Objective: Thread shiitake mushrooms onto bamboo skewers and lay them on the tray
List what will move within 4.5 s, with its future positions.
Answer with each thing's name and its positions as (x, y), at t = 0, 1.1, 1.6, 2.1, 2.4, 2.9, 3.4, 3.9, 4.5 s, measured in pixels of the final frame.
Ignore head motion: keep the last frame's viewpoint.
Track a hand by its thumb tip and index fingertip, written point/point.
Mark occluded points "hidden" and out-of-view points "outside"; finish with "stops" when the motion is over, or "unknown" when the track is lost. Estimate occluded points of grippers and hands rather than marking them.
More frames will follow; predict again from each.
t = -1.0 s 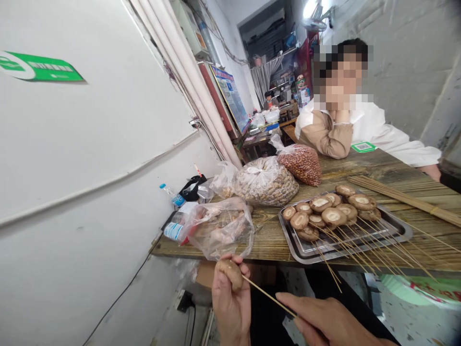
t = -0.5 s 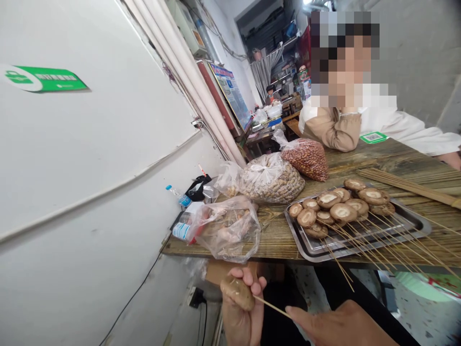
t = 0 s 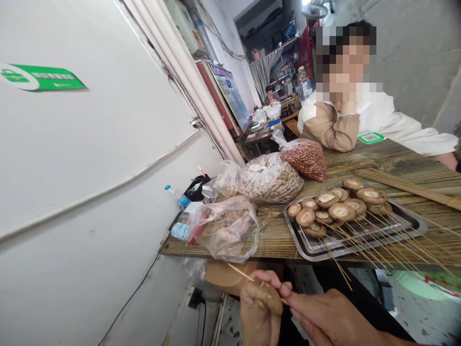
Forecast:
larger shiitake mushroom: (267, 297) (283, 262) (279, 264) (274, 266) (267, 283) (271, 284) (271, 281) (274, 280) (275, 283)
smaller shiitake mushroom: hidden hidden hidden (220, 231) (239, 248) (240, 251) (242, 246) stops
bamboo skewer: (282, 300) (304, 271) (300, 273) (296, 275) (288, 290) (291, 290) (293, 289) (295, 289) (297, 291)
left hand: (259, 294)/(260, 279) (232, 219)/(231, 221) unknown
right hand: (304, 309)/(282, 308) (313, 287)/(301, 284) unknown

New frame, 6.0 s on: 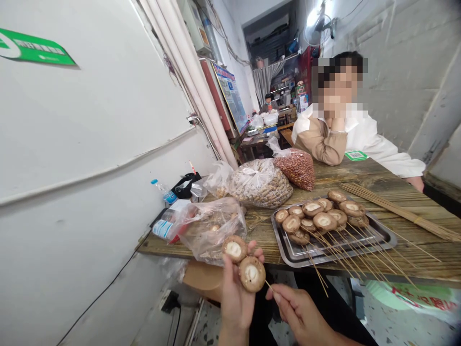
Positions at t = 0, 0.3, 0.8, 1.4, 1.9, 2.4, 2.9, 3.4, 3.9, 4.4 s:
larger shiitake mushroom: (251, 274) (256, 278) (259, 294) (260, 297) (260, 284) (250, 278) (242, 280) (245, 278) (264, 267) (265, 274)
smaller shiitake mushroom: (235, 249) (235, 252) (233, 258) (235, 263) (240, 255) (235, 251) (230, 254) (233, 251) (252, 235) (251, 240)
bamboo skewer: (271, 287) (271, 289) (274, 305) (275, 308) (276, 294) (271, 299) (258, 299) (269, 310) (284, 301) (285, 309)
bundle of bamboo skewers: (396, 210) (396, 210) (396, 210) (396, 210) (396, 210) (396, 210) (396, 210) (381, 201) (368, 194) (312, 258)
left hand: (228, 251)/(245, 243) (249, 257)/(254, 249) (222, 254)/(233, 246) (235, 257)/(243, 256) (222, 258)/(240, 241) (233, 256)/(244, 248) (234, 261)/(238, 251) (236, 258)/(243, 252) (257, 239)/(266, 237) (262, 245)/(262, 238)
right hand: (274, 294)/(267, 305) (273, 296)/(270, 310) (273, 304)/(276, 323) (273, 307)/(273, 326) (273, 293)/(280, 314) (272, 313)/(265, 305) (376, 216)/(367, 215) unknown

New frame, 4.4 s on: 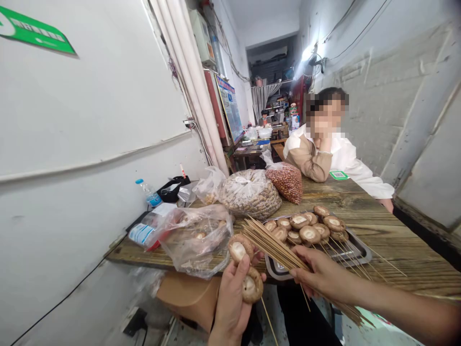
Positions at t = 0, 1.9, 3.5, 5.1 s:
larger shiitake mushroom: (251, 285) (228, 280) (214, 272) (235, 282)
smaller shiitake mushroom: (240, 249) (212, 252) (194, 258) (204, 268)
bamboo skewer: (269, 322) (262, 324) (253, 296) (265, 292)
bamboo skewer: hidden (270, 310) (255, 319) (263, 307)
bundle of bamboo skewers: (299, 268) (368, 234) (372, 234) (372, 234)
left hand: (251, 255)/(251, 247) (223, 257)/(223, 249) (200, 260)/(204, 256) (185, 278)/(197, 249)
right hand: (288, 273)/(293, 269) (336, 245)/(328, 233) outside/(262, 333) (278, 322)/(257, 302)

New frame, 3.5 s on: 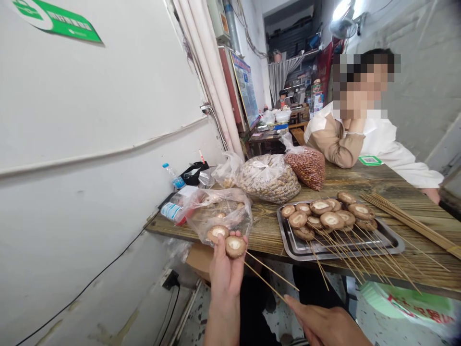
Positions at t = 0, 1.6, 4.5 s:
larger shiitake mushroom: (236, 247) (256, 256) (275, 280)
smaller shiitake mushroom: (218, 234) (228, 241) (246, 251)
bamboo skewer: (272, 271) (286, 268) (326, 296)
bamboo skewer: (274, 290) (283, 280) hidden
left hand: (223, 236)/(226, 232) (212, 248)/(220, 225) (231, 246)/(243, 234)
right hand: (310, 326)/(280, 303) (297, 295)/(278, 275) unknown

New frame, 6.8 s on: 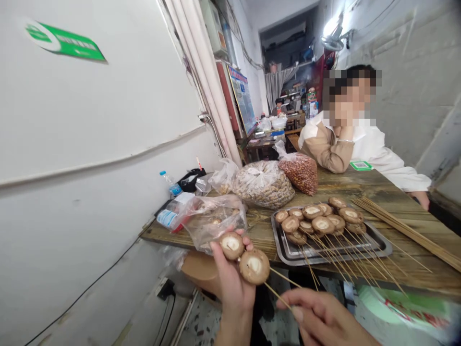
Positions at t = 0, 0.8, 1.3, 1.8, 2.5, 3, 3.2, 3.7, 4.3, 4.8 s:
larger shiitake mushroom: (254, 266) (235, 252) (204, 250) (206, 253) (220, 257) (222, 255) (224, 255) (231, 259) (233, 256) (241, 260)
smaller shiitake mushroom: (231, 245) (219, 240) (186, 241) (183, 244) (204, 242) (205, 242) (206, 241) (211, 240) (213, 238) (218, 241)
bamboo skewer: (287, 279) (263, 263) (243, 256) (246, 258) (254, 275) (259, 273) (259, 274) (263, 275) (263, 272) (268, 278)
bamboo skewer: (279, 298) (276, 286) (244, 287) (246, 288) (249, 290) (249, 285) (250, 284) (254, 285) (254, 282) (260, 287)
left hand: (213, 242)/(230, 232) (200, 240)/(222, 233) (174, 246)/(196, 234) (172, 249)/(196, 237) (195, 242)/(210, 238) (196, 243)/(213, 237) (197, 243)/(214, 237) (201, 248)/(218, 232) (208, 249)/(228, 236) (227, 255)/(243, 247)
right hand: (286, 301)/(274, 305) (278, 276)/(267, 282) (274, 312)/(267, 325) unknown

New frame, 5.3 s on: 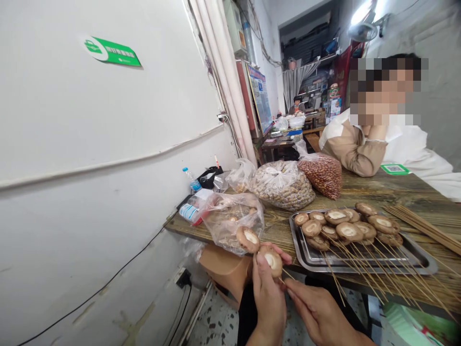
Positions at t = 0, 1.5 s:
larger shiitake mushroom: (270, 261) (269, 274)
smaller shiitake mushroom: (249, 238) (247, 251)
bamboo skewer: (292, 277) (296, 287)
bamboo skewer: (284, 284) (285, 295)
left hand: (259, 257)/(274, 248) (230, 245)/(247, 235)
right hand: (293, 296)/(279, 293) (298, 306)/(288, 313)

